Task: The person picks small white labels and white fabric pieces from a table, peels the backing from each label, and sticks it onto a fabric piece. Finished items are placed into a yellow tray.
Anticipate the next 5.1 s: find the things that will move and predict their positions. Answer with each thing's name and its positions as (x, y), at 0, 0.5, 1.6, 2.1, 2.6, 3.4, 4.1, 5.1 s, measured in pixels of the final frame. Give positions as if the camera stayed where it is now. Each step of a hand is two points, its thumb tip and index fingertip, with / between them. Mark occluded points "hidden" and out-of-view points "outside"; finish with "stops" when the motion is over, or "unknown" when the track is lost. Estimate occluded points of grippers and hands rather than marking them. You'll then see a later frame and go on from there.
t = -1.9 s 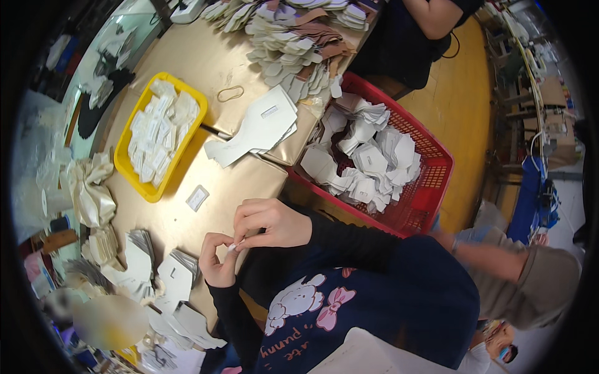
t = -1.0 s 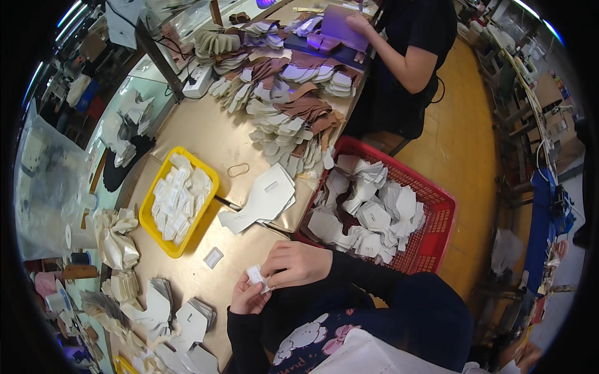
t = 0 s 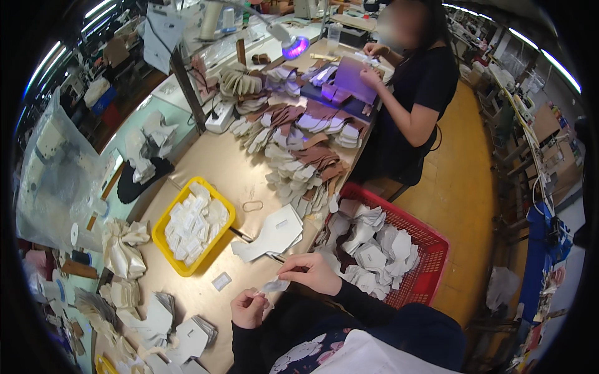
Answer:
small white label: (274, 286) (292, 244) (258, 287) (240, 275) (254, 279) (252, 278) (241, 278) (243, 281)
purple thread snips: hidden hidden hidden hidden hidden hidden (286, 279) (272, 296)
left hand: (257, 296)/(258, 297) (298, 295)/(287, 273) (253, 284)/(249, 278) (246, 275)/(238, 267) (250, 279)/(249, 273) (249, 279)/(248, 274) (248, 286)/(237, 275) (251, 288)/(242, 280)
right hand: (283, 275)/(281, 272) (303, 240)/(299, 235) (266, 275)/(264, 269) (302, 228)/(299, 224) (340, 165)/(339, 155) (353, 104)/(355, 91) (281, 280)/(283, 282) (260, 286)/(254, 277)

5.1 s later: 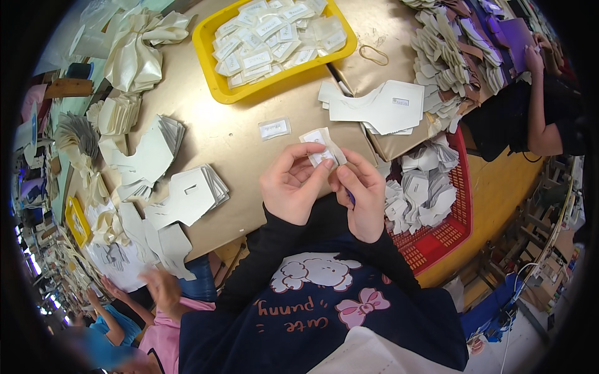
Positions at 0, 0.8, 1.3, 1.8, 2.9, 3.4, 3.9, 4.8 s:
small white label: (319, 148) (326, 153) (331, 157) (332, 158) (341, 169) (340, 170) (344, 173) (305, 164)
purple thread snips: (347, 189) (351, 188) (352, 186) (354, 189) (359, 187) (357, 186) (361, 181) (379, 134)
left hand: (327, 166)/(318, 145) (333, 170)/(328, 153) (336, 174)/(334, 155) (337, 175)/(337, 154) (345, 188)/(347, 164) (343, 186)/(346, 163) (346, 191)/(348, 166) (296, 179)/(291, 155)
right hand: (340, 167)/(333, 147) (344, 168)/(335, 150) (349, 167)/(339, 148) (349, 166)/(339, 148) (356, 162)/(348, 145) (355, 164)/(346, 146) (361, 160)/(352, 146) (371, 140)/(372, 117)

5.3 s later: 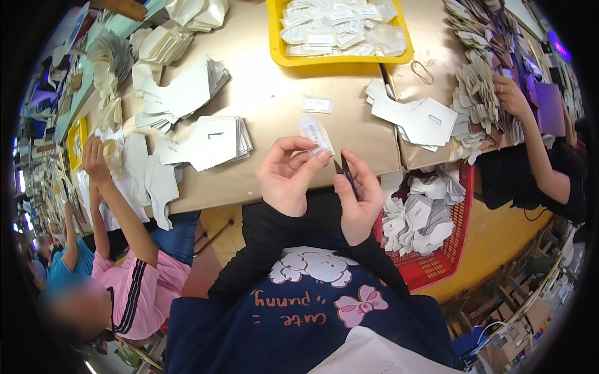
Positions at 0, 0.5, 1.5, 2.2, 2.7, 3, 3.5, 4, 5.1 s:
small white label: (315, 137) (320, 147) (319, 147) (324, 150) (327, 157) (327, 163) (330, 160) (329, 163) (305, 153)
purple thread snips: (348, 175) (351, 180) (352, 181) (347, 170) (349, 172) (353, 177) (352, 174) (349, 175) (434, 76)
left hand: (321, 157)/(310, 143) (322, 170)/(314, 156) (321, 170)/(319, 159) (326, 174)/(325, 162) (330, 180)/(330, 169) (330, 184)/(330, 173) (334, 190)/(337, 170) (333, 192)/(332, 166) (304, 161)/(297, 131)
right hand: (334, 177)/(342, 152) (335, 174)/(347, 154) (336, 173)/(341, 153) (340, 170)/(344, 151) (341, 174)/(344, 156) (341, 179)/(343, 155) (345, 178)/(347, 153) (345, 181)/(344, 158) (424, 70)/(439, 57)

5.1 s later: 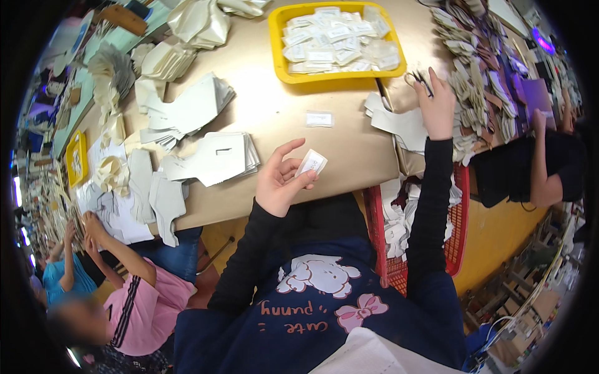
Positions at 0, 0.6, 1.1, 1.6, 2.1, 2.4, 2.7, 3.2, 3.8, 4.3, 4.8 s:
small white label: (312, 165) (320, 171) (335, 160) stops
white fabric piece with slot: (215, 158) (215, 158) (218, 157) (219, 158) (227, 171) (292, 182) (304, 197) (306, 214) (329, 190) (332, 172) (332, 171)
left hand: (311, 173)/(303, 145) (312, 174)/(311, 149) (220, 162)/(203, 140) (219, 164)/(202, 153) (207, 168)/(205, 152) (274, 177)/(276, 158) (286, 192)/(288, 178) (200, 154)/(199, 139) (321, 186)/(309, 163) (323, 168)/(320, 163) (323, 168)/(320, 164)
right hand: (416, 81)/(429, 67) (331, 170)/(330, 168) (355, 169)/(360, 150) (322, 189)/(327, 161) (375, 183)/(376, 168) (348, 189)/(346, 169) (328, 195)/(322, 181) (333, 209)/(331, 194) (352, 183)/(352, 175) (353, 170)/(353, 163) (351, 170)/(353, 164)

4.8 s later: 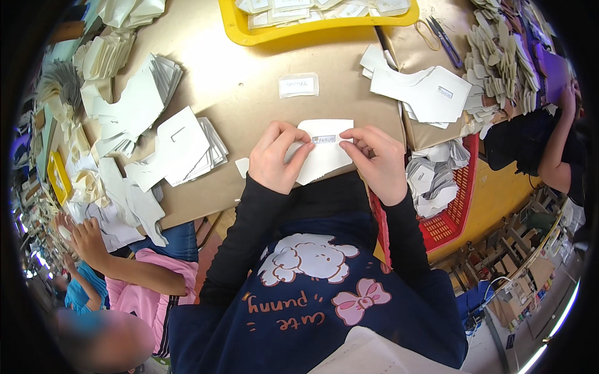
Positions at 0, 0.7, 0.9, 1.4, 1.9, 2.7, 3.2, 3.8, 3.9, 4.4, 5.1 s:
small white label: (324, 139) (324, 139) (324, 139) (324, 139) (324, 139) (324, 139) (330, 156) (326, 234) (334, 229) (446, 107) (447, 100)
white fabric piece with slot: (320, 151) (320, 151) (320, 152) (320, 152) (320, 152) (319, 154) (322, 164) (319, 211) (326, 222) (424, 106) (431, 99)
white fabric piece with slot: (178, 145) (178, 145) (178, 145) (178, 145) (178, 145) (178, 145) (178, 145) (178, 145) (178, 145) (178, 145) (239, 185)
left hand: (309, 145)/(305, 140) (308, 143)/(305, 140) (305, 144)/(304, 139) (308, 144)/(305, 139) (307, 144)/(307, 133) (309, 152)/(305, 129) (306, 162)/(303, 139) (306, 213)/(311, 217) (302, 203)/(310, 206) (224, 141)/(194, 109) (216, 163)/(213, 155)

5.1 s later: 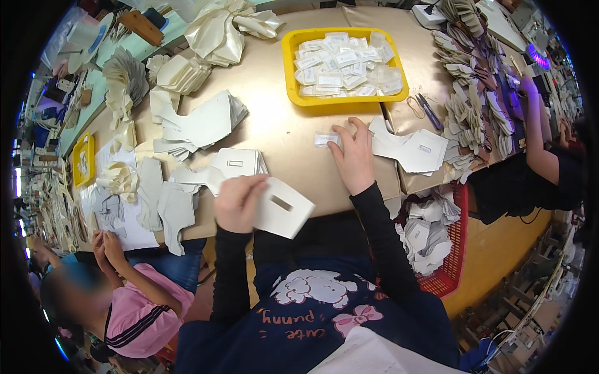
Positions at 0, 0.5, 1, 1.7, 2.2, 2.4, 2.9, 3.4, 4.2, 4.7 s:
white fabric piece with slot: (273, 205) (284, 189) stops
small white label: (327, 139) (353, 171) (361, 193) (366, 209) (378, 212) (377, 215) (375, 216) (375, 215) (374, 211) (380, 204)
left hand: (260, 184)/(259, 177) (338, 180)/(335, 167) (346, 201)/(346, 194) (346, 217)/(346, 204) (345, 223)/(348, 213) (351, 222)/(351, 210) (352, 220)/(355, 212) (354, 219)/(354, 209) (358, 220)/(354, 206) (370, 193)/(365, 188)
right hand: (335, 142)/(340, 125) (353, 181)/(355, 174) (358, 194)/(357, 186) (368, 218)/(369, 211) (374, 221)/(373, 208) (371, 222)/(372, 210) (363, 219)/(368, 209) (364, 218)/(369, 208) (364, 212)/(369, 203) (377, 196)/(380, 183)

